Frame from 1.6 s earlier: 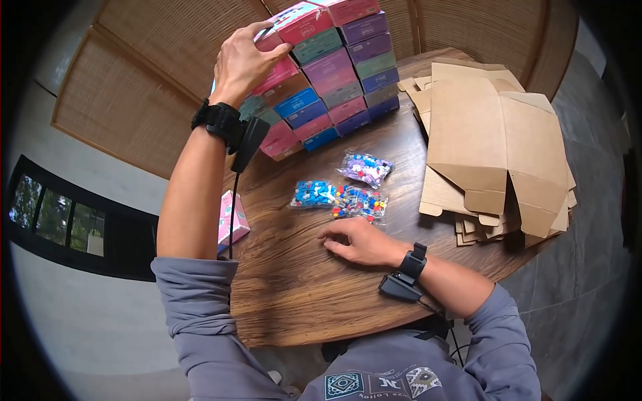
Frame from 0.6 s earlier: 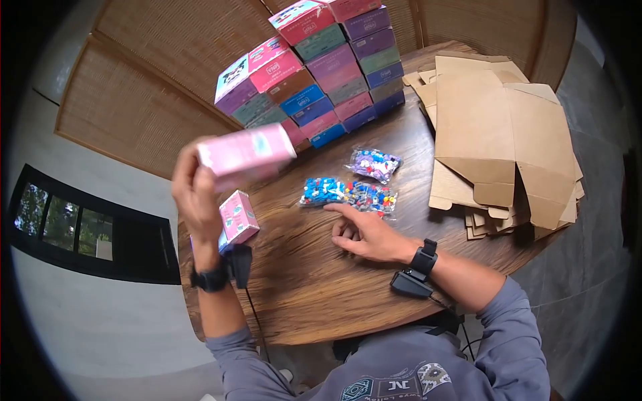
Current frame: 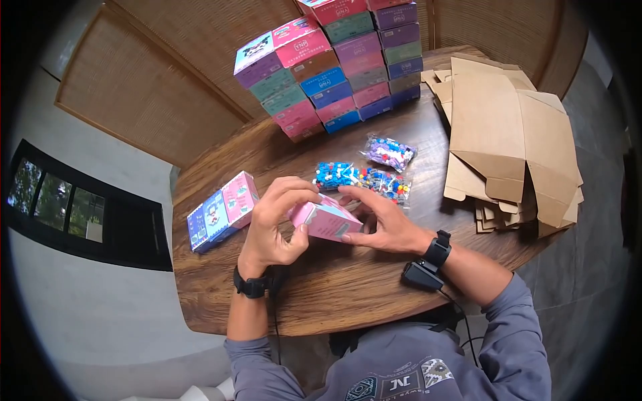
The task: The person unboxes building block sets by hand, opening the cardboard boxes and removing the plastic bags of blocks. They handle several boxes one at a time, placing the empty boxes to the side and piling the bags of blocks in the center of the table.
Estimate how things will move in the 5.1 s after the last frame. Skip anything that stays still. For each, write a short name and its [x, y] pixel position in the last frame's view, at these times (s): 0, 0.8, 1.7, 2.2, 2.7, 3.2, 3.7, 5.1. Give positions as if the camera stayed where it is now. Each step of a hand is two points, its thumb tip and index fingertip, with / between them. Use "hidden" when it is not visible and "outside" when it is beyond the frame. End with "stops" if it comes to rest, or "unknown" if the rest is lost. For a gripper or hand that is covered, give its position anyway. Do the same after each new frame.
pink and blue bear box: [327, 219] [339, 191] [341, 205] [334, 211] [321, 212] [323, 210] [333, 216] [307, 226]
left hand: [302, 227]/[314, 201] [335, 227]/[326, 181] [307, 212]/[315, 164] [308, 193]/[320, 188] [287, 185]/[311, 192] [290, 186]/[311, 191] [313, 205]/[324, 194] [257, 203]/[289, 182]
right hand: [345, 242]/[344, 191] [346, 238]/[353, 175] [356, 205]/[363, 173] [361, 204]/[356, 180] [360, 202]/[363, 170] [359, 213]/[345, 204] [356, 221]/[355, 207] [389, 167]/[396, 161]

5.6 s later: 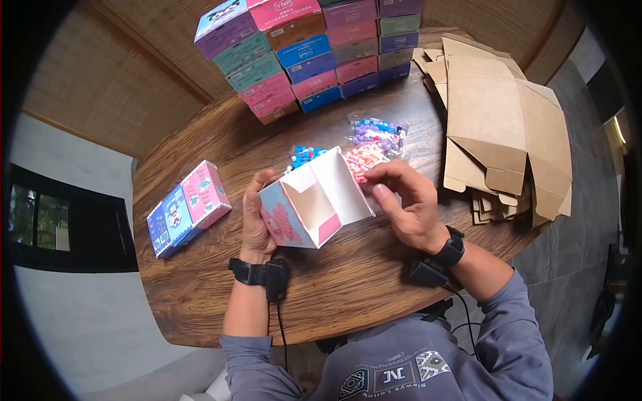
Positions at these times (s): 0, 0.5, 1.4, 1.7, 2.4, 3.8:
pink and blue bear box: [304, 207] [315, 200] [317, 200] [317, 200] [323, 206] [321, 231]
left hand: [247, 192]/[273, 174] [277, 196]/[289, 175] [289, 198]/[297, 169] [291, 201]/[298, 171] [290, 207]/[304, 169] [295, 204]/[302, 193]
right hand: [372, 190]/[367, 172] [356, 209]/[349, 173] [358, 202]/[346, 171] [359, 206]/[343, 172] [361, 201]/[344, 173] [349, 214]/[335, 197]

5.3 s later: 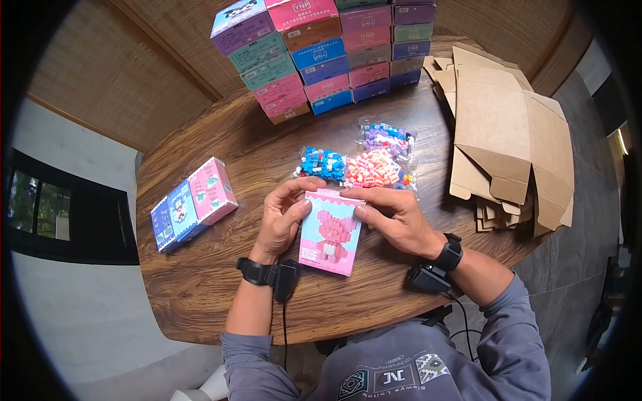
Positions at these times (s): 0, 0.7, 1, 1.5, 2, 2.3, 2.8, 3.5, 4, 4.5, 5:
pink and blue bear box: [331, 232] [338, 215] [301, 201] [240, 159] [228, 169] [225, 175] stops
left hand: [309, 205]/[315, 187] [363, 253]/[332, 170] [320, 219]/[295, 165] [258, 166]/[225, 141] [251, 167]/[222, 144] [290, 163]/[276, 144] [282, 165]/[286, 154] stops
right hand: [356, 212]/[345, 192] [368, 196]/[355, 177] [360, 203]/[346, 182] [354, 212]/[342, 206] [354, 215]/[343, 210] [352, 215]/[342, 209] [377, 80]/[359, 53] outside outside outside outside

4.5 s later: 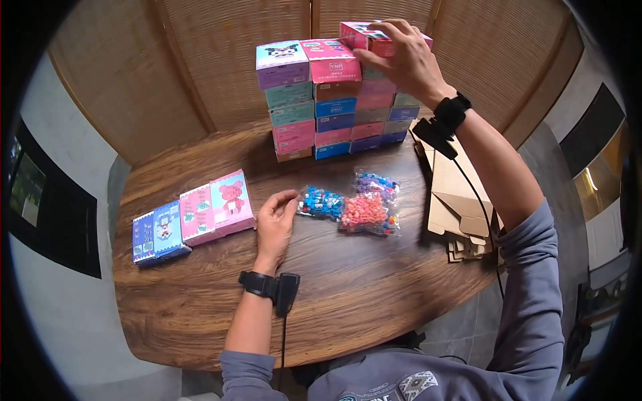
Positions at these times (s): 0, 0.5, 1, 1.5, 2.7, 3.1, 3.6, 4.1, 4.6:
pink Hello Kitty box: [367, 37] [374, 25] [323, 179] [312, 206] [302, 208] [313, 218] [322, 227] [311, 221] [312, 218]
left hand: [294, 201]/[296, 192] [293, 200]/[294, 191] [278, 210]/[290, 182] [290, 212]/[290, 179] [260, 197]/[288, 176] [312, 223]/[296, 170] [349, 232]/[308, 170] [313, 188]/[296, 171] [306, 189]/[292, 169]
right hand: [362, 55]/[371, 25] [381, 24]/outside [353, 210]/[358, 192] [353, 232]/[357, 213] [349, 226]/[339, 218] [346, 221]/[336, 230] [342, 229]/[330, 236] [341, 254]/[322, 245] [342, 262]/[322, 237]

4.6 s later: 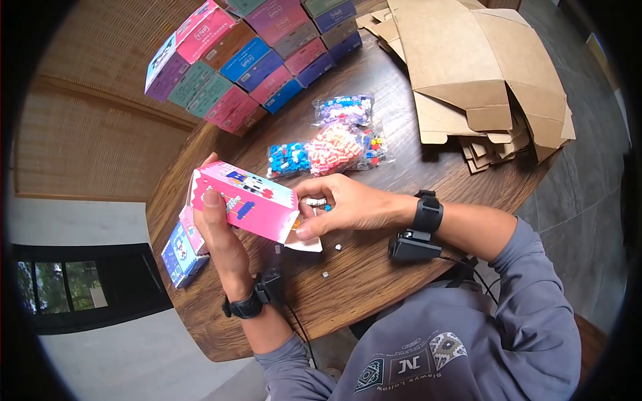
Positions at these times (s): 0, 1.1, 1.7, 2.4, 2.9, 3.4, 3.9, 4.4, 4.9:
pink Hello Kitty box: [246, 203] [251, 195] [226, 218] [217, 249] [235, 241] [254, 234] [249, 231] stops
bag of red, yellow and white blocks: hidden [302, 199] [291, 175] [320, 124] [301, 120] stops
tiny white block: hidden hidden [337, 247] [337, 247] [337, 247] [337, 247] [332, 247] [338, 240] [346, 231]
left hand: [204, 189]/[214, 159] [214, 199]/[208, 170] [177, 236]/[194, 198] [211, 248]/[226, 207] [219, 235]/[230, 199] [223, 224]/[240, 191] [217, 227]/[236, 191] stops
right hand: [300, 235]/[283, 208] [310, 211]/[307, 185] [330, 174]/[340, 162] [338, 147]/[340, 132] [328, 178]/[330, 162] [348, 245]/[344, 232] [332, 253]/[335, 242] [341, 236]/[343, 222] [337, 199]/[337, 212]

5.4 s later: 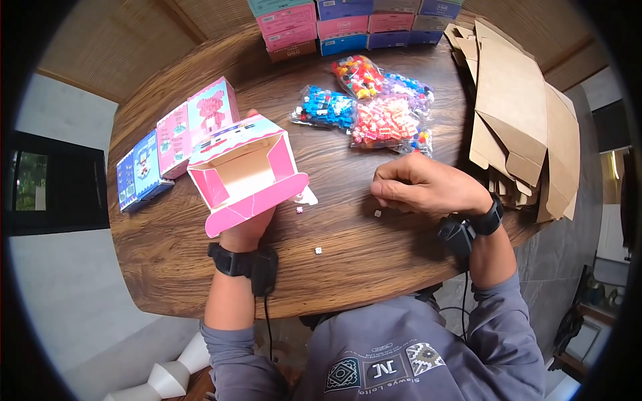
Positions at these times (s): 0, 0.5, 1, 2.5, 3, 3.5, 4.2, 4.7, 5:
pink Hello Kitty box: [244, 167] [243, 167] [241, 166] [216, 164] [215, 164] [256, 165] [266, 143] [265, 151] [265, 152]
tiny white block: [377, 213] [376, 214] [379, 198] hidden hidden hidden hidden hidden hidden
tiny pink block: [299, 210] [299, 210] [299, 210] hidden hidden hidden [235, 68] hidden hidden
tiny white block: [271, 203] [271, 203] [271, 203] [271, 203] hidden hidden [225, 77] hidden hidden
left hand: [210, 151]/[248, 118] [208, 153]/[251, 117] [212, 159]/[246, 119] [185, 169]/[227, 125] [185, 166]/[225, 125] [187, 153]/[242, 113] [203, 148]/[258, 119] [201, 146]/[250, 114] [198, 147]/[245, 114]
right hand: [374, 195]/[382, 208] [387, 217]/[381, 201] [369, 214]/[370, 213] [270, 180]/[283, 192] [270, 200]/[272, 189] [342, 67]/[323, 81] [185, 43]/[180, 84] [159, 80]/[170, 129] [162, 88]/[167, 136]

